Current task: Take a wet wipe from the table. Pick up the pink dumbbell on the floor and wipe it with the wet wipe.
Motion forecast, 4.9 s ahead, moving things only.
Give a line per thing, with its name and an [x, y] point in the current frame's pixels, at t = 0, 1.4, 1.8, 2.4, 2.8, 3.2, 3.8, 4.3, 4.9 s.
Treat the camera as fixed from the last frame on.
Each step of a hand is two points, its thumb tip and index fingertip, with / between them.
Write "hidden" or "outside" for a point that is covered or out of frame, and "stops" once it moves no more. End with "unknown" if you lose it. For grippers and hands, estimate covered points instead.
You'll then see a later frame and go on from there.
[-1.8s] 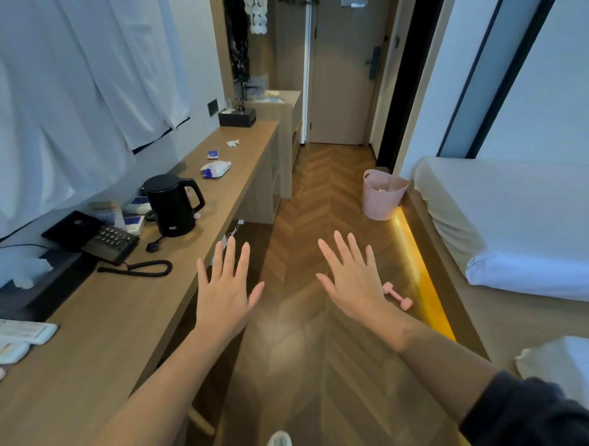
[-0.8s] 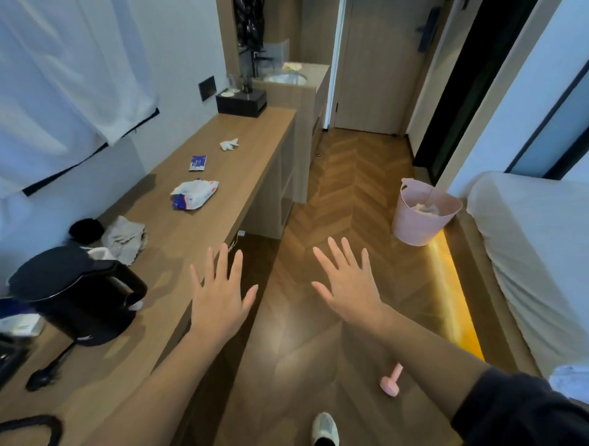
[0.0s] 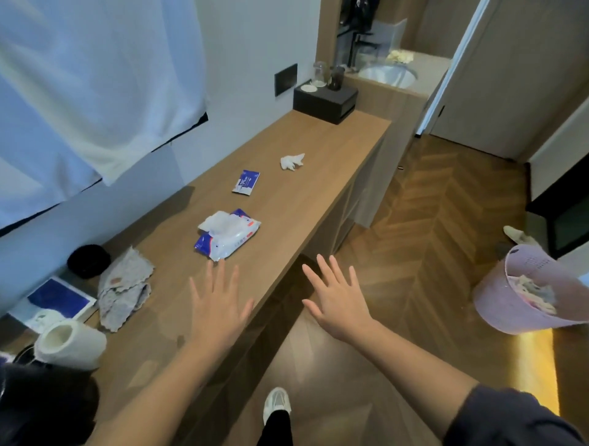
white wet wipe: [226, 226] [226, 230] [224, 216] [248, 229] [310, 251] [408, 337] outside outside outside
left hand: [254, 293]/[235, 263] [215, 235]/[212, 235] [214, 224]/[212, 218] [230, 217]/[235, 230] [298, 230]/[300, 242] [400, 306]/[397, 324] outside outside outside
right hand: [301, 296]/[304, 262] [233, 222]/[231, 219] [236, 213]/[232, 209] [257, 221]/[253, 225] [327, 237]/[319, 244] [436, 331]/[426, 337] outside outside outside

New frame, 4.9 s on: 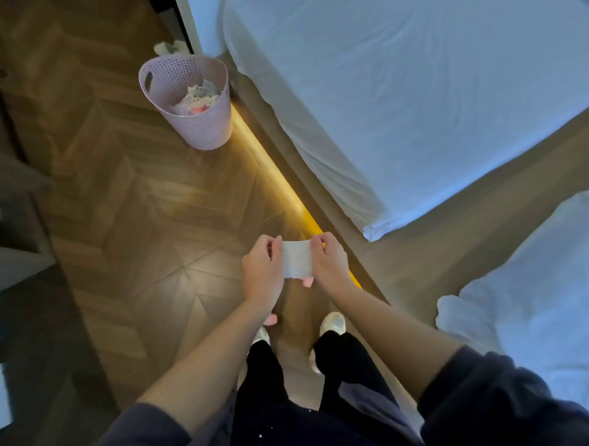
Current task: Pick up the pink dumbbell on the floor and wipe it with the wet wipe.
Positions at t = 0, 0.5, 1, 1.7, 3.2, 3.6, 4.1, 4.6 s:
white wet wipe: [296, 259] [288, 238] [277, 281] [278, 293] [258, 279] [262, 304] [302, 338] [302, 329]
pink dumbbell: [271, 311] hidden hidden hidden [268, 303] [279, 326] [338, 345] [329, 347]
left hand: [275, 239]/[279, 254] [258, 239]/[269, 243] [247, 287]/[258, 290] [271, 305]/[276, 304] [274, 288]/[264, 293] [274, 307]/[265, 316] [326, 330]/[328, 335] [321, 328]/[315, 333]
right hand: [316, 235]/[311, 243] [282, 209]/[284, 220] [271, 277]/[268, 281] [276, 294]/[276, 296] [256, 279]/[256, 278] [261, 307]/[261, 312] [308, 326]/[303, 339] [307, 323]/[300, 335]

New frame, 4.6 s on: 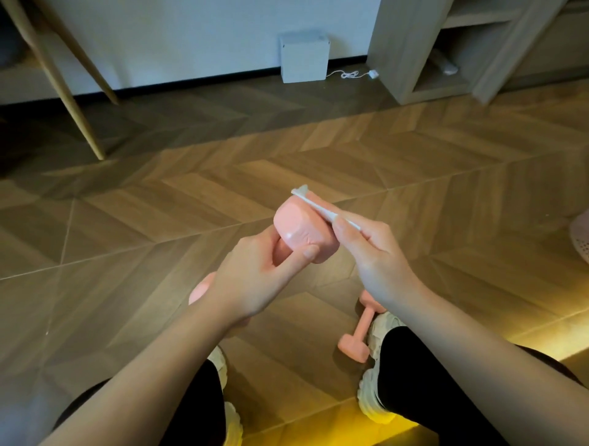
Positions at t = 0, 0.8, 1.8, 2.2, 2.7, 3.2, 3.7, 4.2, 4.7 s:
white wet wipe: [319, 208] [314, 207] [311, 217] [312, 215] [317, 211] [320, 213] [321, 209] [325, 221] [320, 213]
pink dumbbell: [260, 264] [270, 263] [276, 277] [274, 273] [272, 268] [269, 264] [278, 268] [269, 263] [279, 272]
left hand: [313, 242]/[297, 248] [316, 245]/[300, 258] [303, 230]/[297, 268] [297, 221]/[295, 264] [291, 212]/[291, 258] [283, 208]/[288, 255] [299, 226]/[294, 266] [271, 210]/[279, 256] [295, 224]/[290, 270]
right hand: [330, 219]/[307, 205] [328, 216]/[305, 206] [326, 221]/[302, 214] [328, 220]/[305, 214] [329, 217]/[303, 219] [329, 217]/[317, 228] [333, 220]/[310, 209] [333, 222]/[311, 219] [332, 223]/[309, 213]

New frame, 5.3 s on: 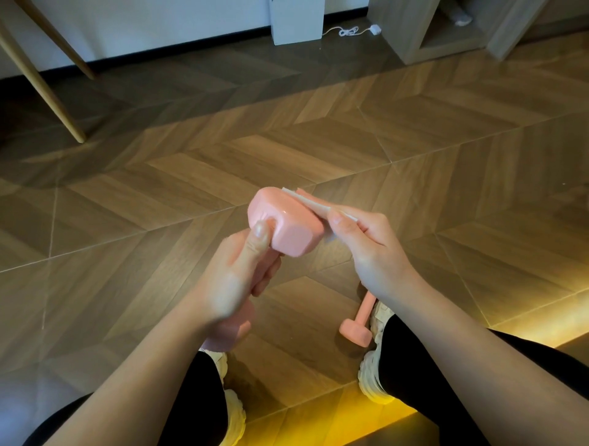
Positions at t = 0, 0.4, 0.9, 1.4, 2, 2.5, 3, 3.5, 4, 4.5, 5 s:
white wet wipe: [316, 204] [314, 199] [307, 210] [309, 210] [314, 219] [305, 214] [311, 222] [302, 220] [298, 224] [315, 222] [303, 216]
pink dumbbell: [258, 274] [264, 275] [243, 258] [258, 290] [249, 279] [256, 290] [246, 281] [245, 284] [249, 286] [248, 282] [257, 295]
left hand: [271, 217]/[267, 264] [275, 222]/[280, 271] [234, 190]/[265, 247] [283, 235]/[275, 282] [263, 212]/[277, 259] [297, 243]/[284, 286] [268, 215]/[269, 270] [296, 249]/[274, 279] [275, 217]/[277, 267] [273, 218]/[271, 273] [292, 231]/[286, 284]
right hand: [328, 213]/[297, 202] [329, 210]/[298, 196] [318, 219]/[287, 210] [320, 220]/[293, 211] [324, 222]/[297, 210] [324, 221]/[299, 211] [323, 226]/[296, 222] [317, 225]/[293, 221] [314, 225]/[296, 249] [323, 221]/[294, 219] [322, 224]/[295, 215]

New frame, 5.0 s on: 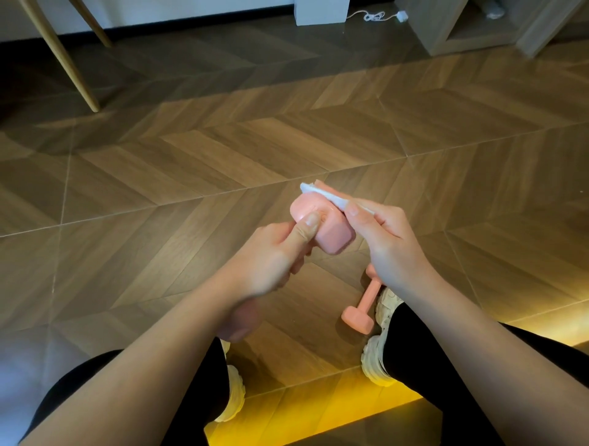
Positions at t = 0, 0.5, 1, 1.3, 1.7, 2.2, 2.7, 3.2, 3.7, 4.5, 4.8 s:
white wet wipe: [329, 197] [347, 221] [354, 259] [362, 236] [328, 227] [295, 227] [309, 231] [315, 235] [303, 243] [315, 233] [299, 238]
pink dumbbell: [279, 269] [261, 251] [270, 243] [281, 198] [229, 203] [227, 207] [240, 215] [237, 210] [238, 212] [238, 205] [233, 212]
left hand: [319, 209]/[307, 262] [330, 249]/[299, 250] [293, 259]/[291, 233] [304, 208]/[292, 225] [223, 160]/[217, 181] [226, 168]/[216, 185] [243, 176]/[233, 192] [236, 173]/[225, 189] [239, 175]/[227, 192] [239, 171]/[229, 185] [229, 171]/[220, 190]
right hand: [348, 205]/[319, 195] [321, 224]/[304, 237] [318, 238]/[311, 239] [340, 205]/[331, 211] [283, 233]/[285, 199] [299, 213]/[306, 166] [289, 232]/[277, 230] [289, 237]/[282, 216] [283, 247]/[286, 214] [294, 234]/[288, 213] [277, 238]/[284, 214]

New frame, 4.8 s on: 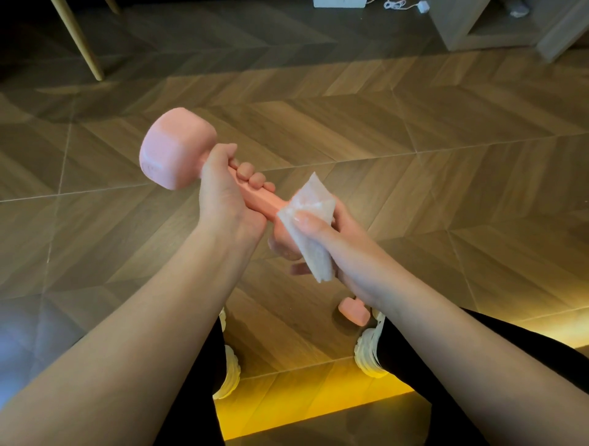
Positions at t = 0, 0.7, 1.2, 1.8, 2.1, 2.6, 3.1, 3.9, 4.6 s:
white wet wipe: [311, 222] [328, 217] [319, 218] [328, 218] [322, 221] [312, 227] [315, 226] [330, 221] [343, 219]
pink dumbbell: [244, 190] [247, 190] [246, 189] [251, 191] [255, 189] [245, 188] [250, 190] [256, 197] [252, 189]
left hand: [243, 147]/[232, 166] [247, 150]/[235, 166] [248, 150]/[236, 165] [253, 152]/[240, 166] [259, 147]/[246, 164] [246, 147]/[232, 164] [252, 149]/[240, 165] [258, 154]/[247, 171] [249, 148]/[238, 166]
right hand: [290, 219]/[296, 196] [310, 210]/[295, 207] [287, 231]/[294, 204] [304, 217]/[293, 208] [301, 208]/[295, 223] [288, 238]/[295, 194] [293, 234]/[303, 195] [309, 207]/[293, 216] [322, 208]/[299, 211]

